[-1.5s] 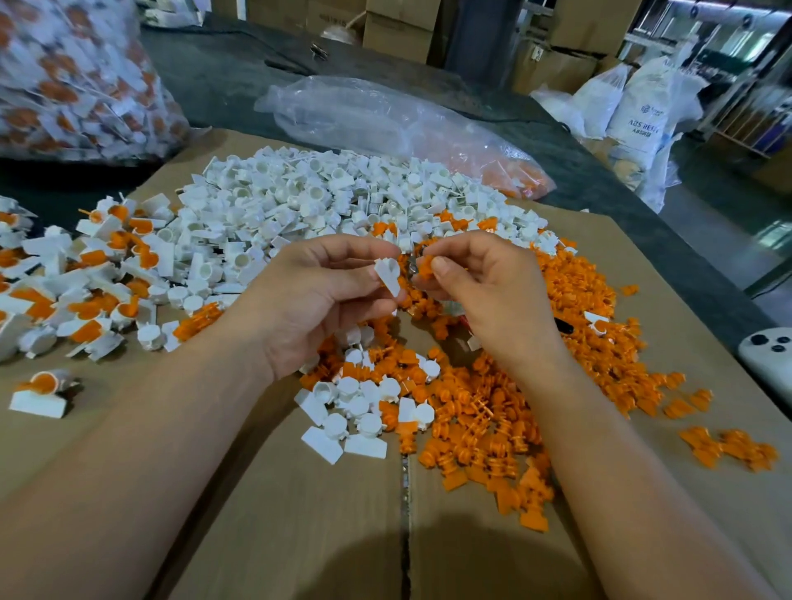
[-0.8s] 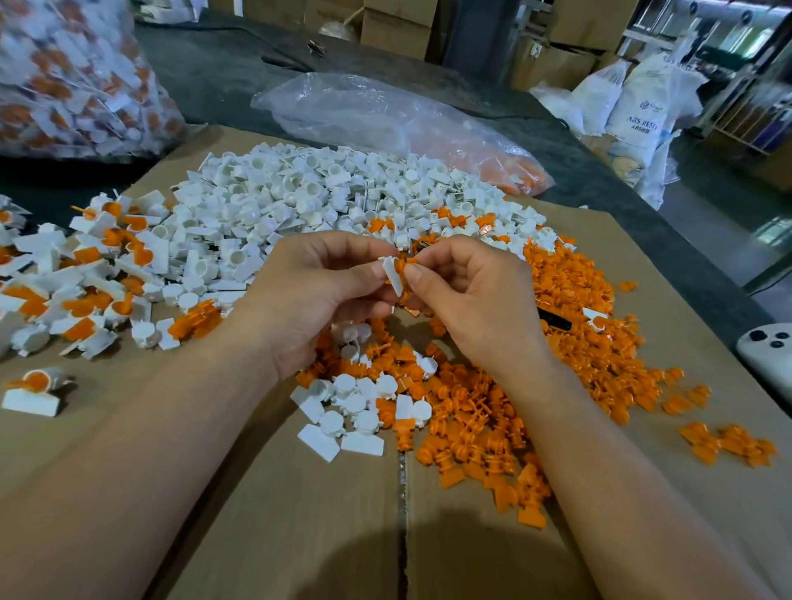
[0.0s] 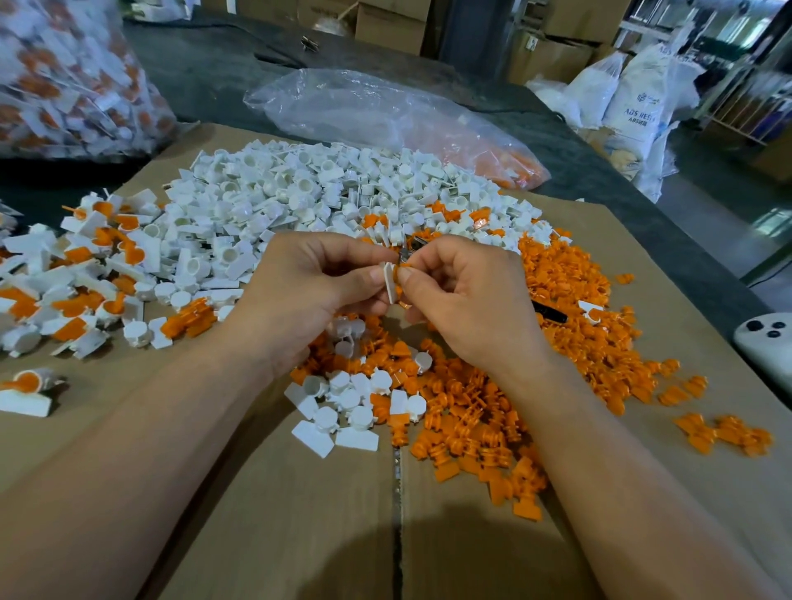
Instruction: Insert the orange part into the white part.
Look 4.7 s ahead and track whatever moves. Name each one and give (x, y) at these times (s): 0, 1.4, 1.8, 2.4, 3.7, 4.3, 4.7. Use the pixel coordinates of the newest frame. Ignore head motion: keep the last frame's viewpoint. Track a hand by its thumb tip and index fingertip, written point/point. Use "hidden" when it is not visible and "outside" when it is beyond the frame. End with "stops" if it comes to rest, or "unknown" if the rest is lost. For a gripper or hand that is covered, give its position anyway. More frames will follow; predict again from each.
white plastic part: (390, 281) (377, 255) (373, 259) (371, 248) (377, 256) stops
orange plastic part: (397, 275) (393, 264) (388, 268) (387, 259) (393, 265) (393, 269) (394, 272)
left hand: (391, 277)/(403, 262) (390, 277)/(388, 259) (384, 281)/(383, 262) (382, 264)/(383, 254) (390, 273)/(391, 268) (386, 273)/(384, 265) (386, 275)/(391, 271)
right hand: (392, 264)/(399, 278) (385, 271)/(387, 238) (382, 277)/(382, 244) (380, 277)/(392, 215) (387, 281)/(379, 239) (379, 281)/(383, 232) (383, 278)/(385, 241)

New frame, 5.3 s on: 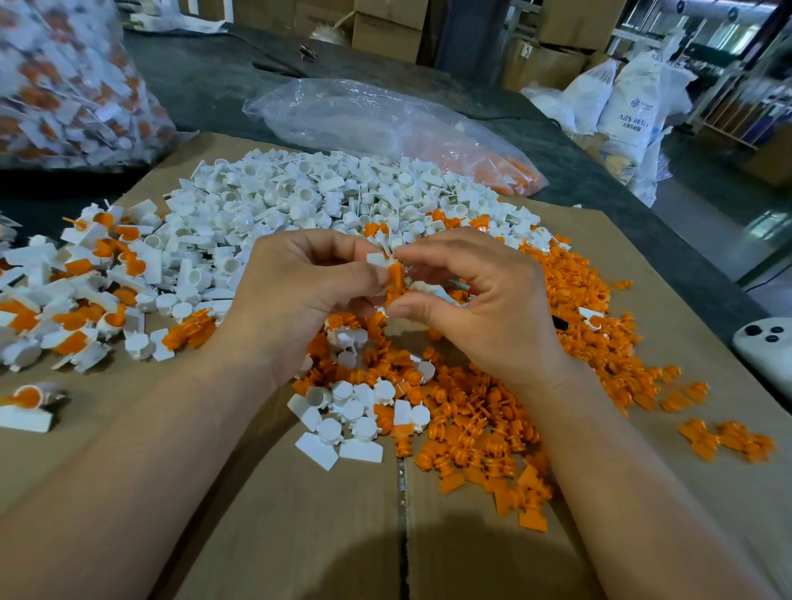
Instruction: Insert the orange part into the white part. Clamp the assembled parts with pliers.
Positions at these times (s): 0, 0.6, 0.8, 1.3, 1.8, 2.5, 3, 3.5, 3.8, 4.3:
white plastic part: (380, 262) (364, 244) (362, 244) (356, 240) (338, 219) (329, 209) (331, 211) (324, 221) stops
orange plastic part: (396, 275) (381, 252) (380, 252) (374, 248) (357, 220) (348, 207) (349, 210) (340, 218) stops
pliers with cloth-wrapped red and black handles: (453, 297) (454, 298) (455, 299) (468, 282) (461, 243) (419, 264) (420, 267) (408, 275) stops
left hand: (388, 277)/(394, 274) (374, 256)/(366, 245) (374, 257)/(366, 243) (370, 257)/(361, 243) (358, 230)/(347, 218) (349, 219)/(341, 210) (353, 220)/(343, 212) (341, 228)/(337, 221) stops
right hand: (385, 293)/(393, 237) (436, 332)/(468, 268) (432, 345)/(472, 284) (478, 313)/(483, 265) (446, 258)/(463, 250) (400, 284)/(413, 246) (394, 290)/(415, 281) (385, 297)/(398, 291) (381, 303)/(397, 293) (385, 306)/(397, 294)

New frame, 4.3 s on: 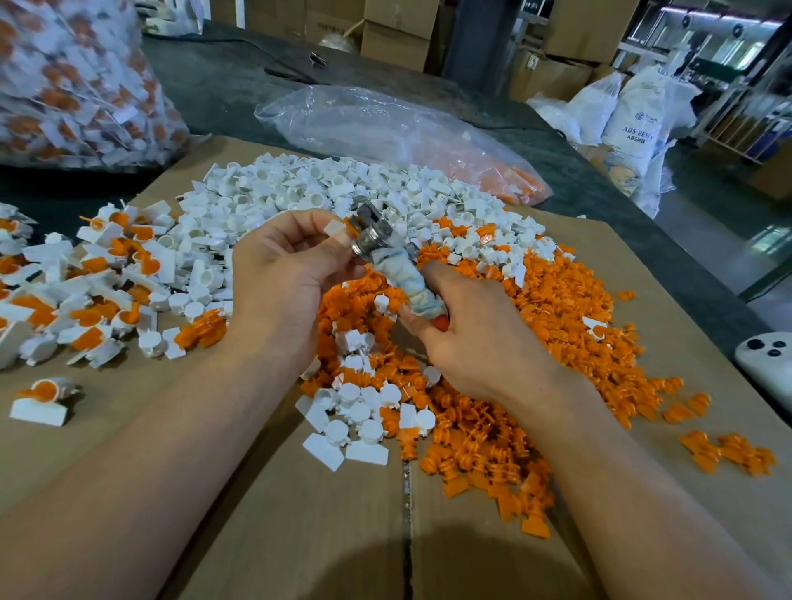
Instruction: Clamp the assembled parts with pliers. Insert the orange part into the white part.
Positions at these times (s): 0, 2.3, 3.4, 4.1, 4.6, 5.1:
pliers with cloth-wrapped red and black handles: (413, 286) (469, 294) (484, 295) stops
left hand: (352, 236)/(351, 229) (224, 194)/(236, 195) (360, 281)/(376, 268) (392, 325)/(397, 322) (393, 300)/(409, 269) (401, 298)/(399, 269)
right hand: (393, 311)/(405, 299) (437, 311)/(473, 262) (410, 304)/(406, 287) (397, 319)/(391, 289) (417, 302)/(402, 271) (416, 276)/(414, 275)

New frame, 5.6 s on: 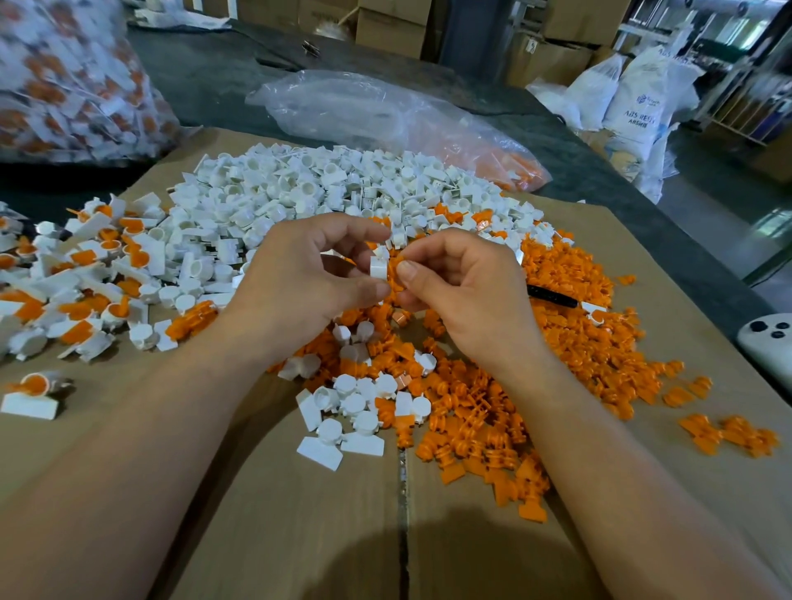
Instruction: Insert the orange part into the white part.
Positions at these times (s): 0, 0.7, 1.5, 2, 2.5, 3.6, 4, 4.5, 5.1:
white plastic part: (379, 265) (385, 265) (379, 246) (377, 252) (376, 256) (378, 256) (378, 259) (374, 250) (380, 257)
left hand: (393, 289)/(398, 231) (396, 285)/(406, 245) (381, 261)/(382, 251) (389, 273)/(383, 254) (383, 273)/(389, 265) (392, 282)/(393, 269) (387, 281)/(389, 268) (388, 275)/(385, 260) (394, 282)/(398, 271)
right hand: (393, 265)/(396, 260) (396, 264)/(390, 246) (385, 271)/(388, 224) (388, 269)/(389, 227) (384, 279)/(387, 237) (384, 278)/(385, 227) (384, 283)/(386, 247) (390, 279)/(394, 224) (389, 279)/(392, 231)

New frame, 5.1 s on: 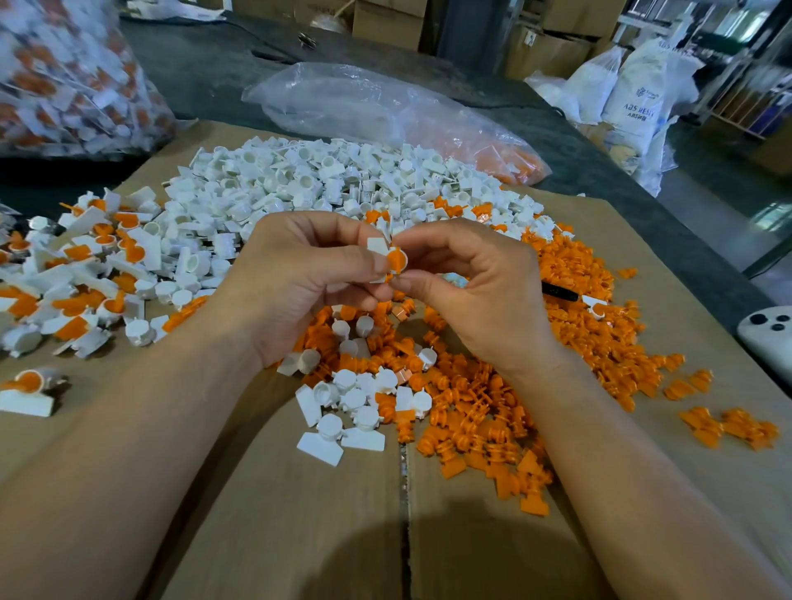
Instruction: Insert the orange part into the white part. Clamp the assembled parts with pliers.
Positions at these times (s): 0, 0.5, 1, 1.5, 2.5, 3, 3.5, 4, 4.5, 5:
pliers with cloth-wrapped red and black handles: (465, 275) (465, 275) (465, 275) (464, 276) (476, 214) (425, 240) (429, 242) (422, 250) (412, 255) (460, 233)
white plastic part: (380, 249) (380, 249) (370, 237) (368, 236) (344, 205) (335, 189) (337, 191) (334, 197) (327, 199) (349, 215)
orange plastic part: (396, 260) (396, 260) (388, 247) (386, 246) (365, 208) (356, 190) (359, 192) (354, 196) (346, 200) (362, 206)
left hand: (394, 274)/(398, 263) (393, 273)/(401, 264) (384, 262)/(381, 243) (380, 259)/(378, 241) (360, 218)/(353, 204) (358, 198)/(348, 188) (357, 202)/(352, 190) (357, 205)/(347, 194) (351, 207)/(341, 201) (348, 206)/(348, 200)
right hand: (389, 272)/(392, 222) (388, 271)/(390, 221) (472, 268)/(491, 233) (449, 318)/(487, 262) (466, 239)/(476, 224) (409, 265)/(421, 258) (407, 269)/(442, 285) (401, 278)/(424, 283) (399, 282)/(412, 275) (432, 259)/(471, 245)

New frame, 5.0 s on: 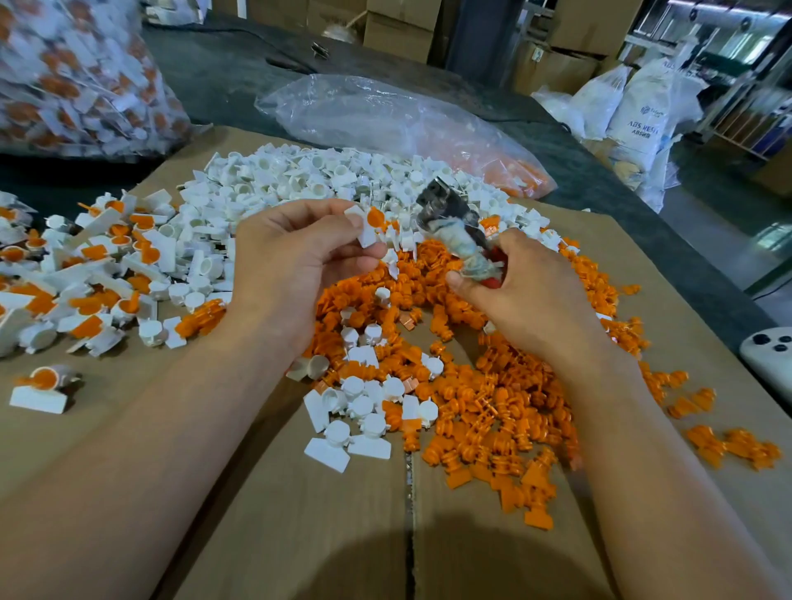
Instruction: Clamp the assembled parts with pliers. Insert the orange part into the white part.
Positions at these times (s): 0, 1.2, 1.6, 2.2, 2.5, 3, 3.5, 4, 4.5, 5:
pliers with cloth-wrapped red and black handles: (470, 247) (462, 285) (463, 285) (463, 285) (465, 285) (463, 294) (483, 286) stops
white plastic part: (363, 226) (384, 244) (223, 153) hidden hidden hidden hidden hidden hidden hidden
orange plastic part: (375, 218) (398, 237) (228, 149) hidden hidden hidden hidden hidden hidden hidden
left hand: (362, 218)/(362, 212) (376, 239)/(381, 228) (252, 171)/(271, 169) (243, 174)/(257, 182) (291, 243)/(310, 220) (279, 276)/(303, 251) (384, 266)/(392, 222) (395, 279)/(394, 242) (389, 273)/(395, 230) (395, 276)/(396, 225)
right hand: (441, 271)/(479, 258) (427, 312)/(470, 262) (427, 312)/(469, 261) (428, 312)/(469, 261) (432, 306)/(468, 264) (437, 257)/(452, 239) (386, 320)/(375, 299) (392, 310)/(384, 300) (383, 319)/(377, 295) (409, 283)/(392, 274)

